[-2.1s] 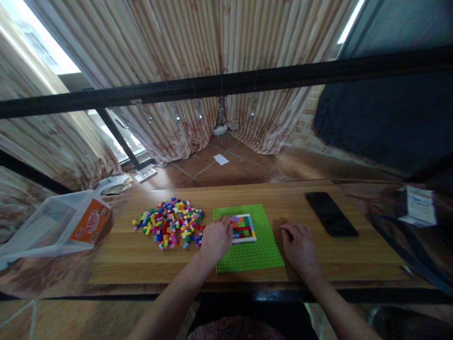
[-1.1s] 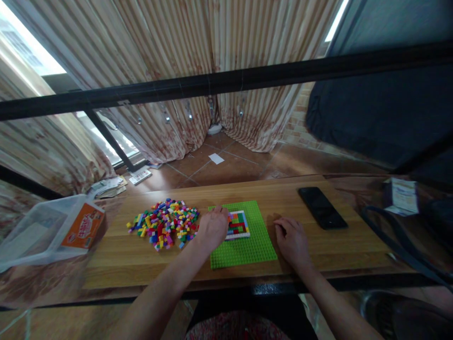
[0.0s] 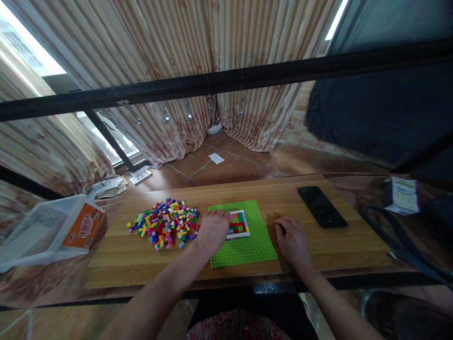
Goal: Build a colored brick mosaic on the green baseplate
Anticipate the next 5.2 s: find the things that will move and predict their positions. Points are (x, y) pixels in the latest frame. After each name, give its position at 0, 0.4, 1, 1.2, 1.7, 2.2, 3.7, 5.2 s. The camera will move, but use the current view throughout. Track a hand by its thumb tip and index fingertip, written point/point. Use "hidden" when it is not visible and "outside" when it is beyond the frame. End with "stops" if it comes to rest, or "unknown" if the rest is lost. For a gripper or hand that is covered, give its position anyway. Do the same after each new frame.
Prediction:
dark blue brick: hidden hidden hidden hidden (219, 219) (220, 217) (232, 213) (232, 213)
left hand: (224, 221)/(226, 222) (226, 221)/(228, 223) (225, 223)/(226, 226) (223, 222)/(225, 219) (227, 220)/(226, 215) (229, 221)/(227, 216) (119, 243)/(119, 232) (134, 237)/(139, 228)
right hand: (277, 224)/(273, 224) (277, 225)/(273, 224) (277, 225)/(273, 224) (277, 225)/(273, 224) (277, 225)/(274, 225) (277, 227)/(274, 225) (231, 200)/(232, 203) (227, 233)/(228, 229)

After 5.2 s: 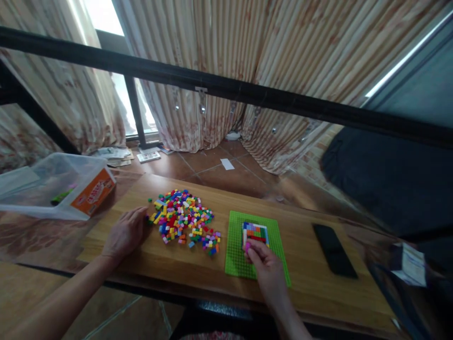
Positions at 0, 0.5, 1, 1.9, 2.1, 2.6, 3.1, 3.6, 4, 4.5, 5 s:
pink brick: (248, 246) (272, 245) (252, 237) (249, 240) stops
left hand: (144, 218)/(149, 211) (144, 218)/(148, 214) (144, 218)/(147, 214) (145, 218)/(149, 216) (145, 218)/(150, 216) (145, 219)/(150, 216) (145, 219)/(151, 217) (146, 220)/(150, 222) stops
right hand: (248, 248)/(245, 243) (273, 247)/(269, 244) (255, 239)/(253, 237) (253, 239)/(250, 234) (252, 239)/(250, 234) (251, 238)/(250, 235) (255, 244)/(255, 242) (178, 243)/(174, 240) (173, 240)/(171, 239) (169, 218)/(167, 210) (161, 217)/(162, 210)

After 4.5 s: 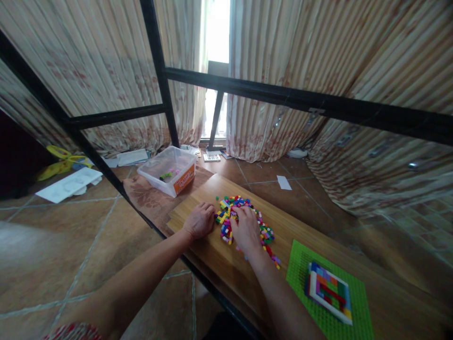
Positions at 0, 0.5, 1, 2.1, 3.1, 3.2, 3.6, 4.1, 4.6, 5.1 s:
yellow brick: hidden (236, 215) (278, 254) (293, 285) (327, 291) (329, 293) (323, 289) stops
left hand: (215, 214)/(216, 217) (214, 214)/(216, 216) (214, 210)/(215, 209) (268, 250)/(262, 260) (266, 259)/(267, 259) (265, 258)/(265, 259) (261, 255)/(262, 256) (259, 252)/(259, 253) (257, 250)/(257, 250) (253, 248)/(254, 247)
right hand: (233, 219)/(232, 211) (234, 217)/(233, 209) (282, 263)/(277, 249) (301, 293)/(293, 280) (336, 288)/(329, 293) (333, 285)/(325, 291) (325, 280)/(319, 287) (322, 278)/(318, 284) (324, 277)/(319, 287) (332, 287)/(323, 289)

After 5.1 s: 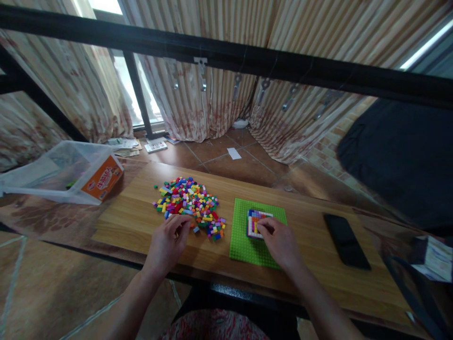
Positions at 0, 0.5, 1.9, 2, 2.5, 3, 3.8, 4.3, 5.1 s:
left hand: (190, 223)/(193, 222) (194, 229)/(197, 231) (253, 230)/(256, 233) (253, 229)/(254, 231) (254, 229)/(252, 238) (250, 236)/(255, 235) (213, 221)/(217, 204) (146, 205)/(141, 195) (151, 204)/(147, 197)
right hand: (259, 224)/(256, 229) (256, 228)/(253, 233) (304, 257)/(300, 254) (304, 257)/(300, 254) (304, 257)/(300, 254) (305, 258)/(299, 254) (303, 258)/(298, 254) (289, 258)/(284, 252) (204, 228)/(200, 223)

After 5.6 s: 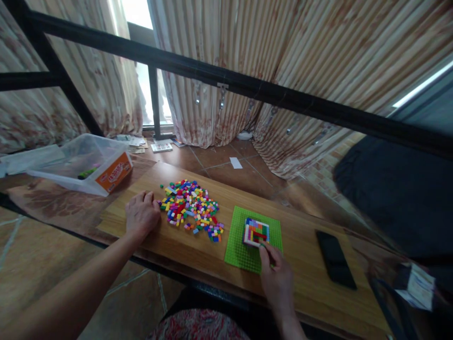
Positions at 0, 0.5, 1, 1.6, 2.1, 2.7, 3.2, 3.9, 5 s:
dark green brick: (261, 243) (262, 239) (256, 236) stops
blue brick: (216, 239) (216, 239) (216, 239) (216, 239) (216, 239) (216, 239) (214, 240) (225, 237) (256, 235)
right hand: (264, 249)/(259, 244) (264, 237)/(262, 238) (257, 236)/(252, 236) (257, 237)/(254, 240) (256, 232)/(258, 237) (258, 231)/(258, 235) (217, 243)/(214, 241) (227, 238)/(222, 242) (256, 237)/(256, 240)

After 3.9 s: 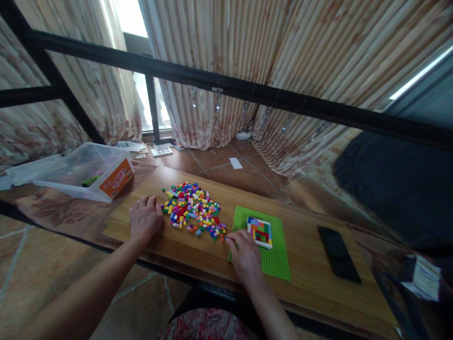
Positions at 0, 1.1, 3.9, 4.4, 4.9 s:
blue brick: (227, 237) (258, 234) hidden hidden hidden
right hand: (230, 238)/(225, 242) (259, 236)/(259, 239) unknown

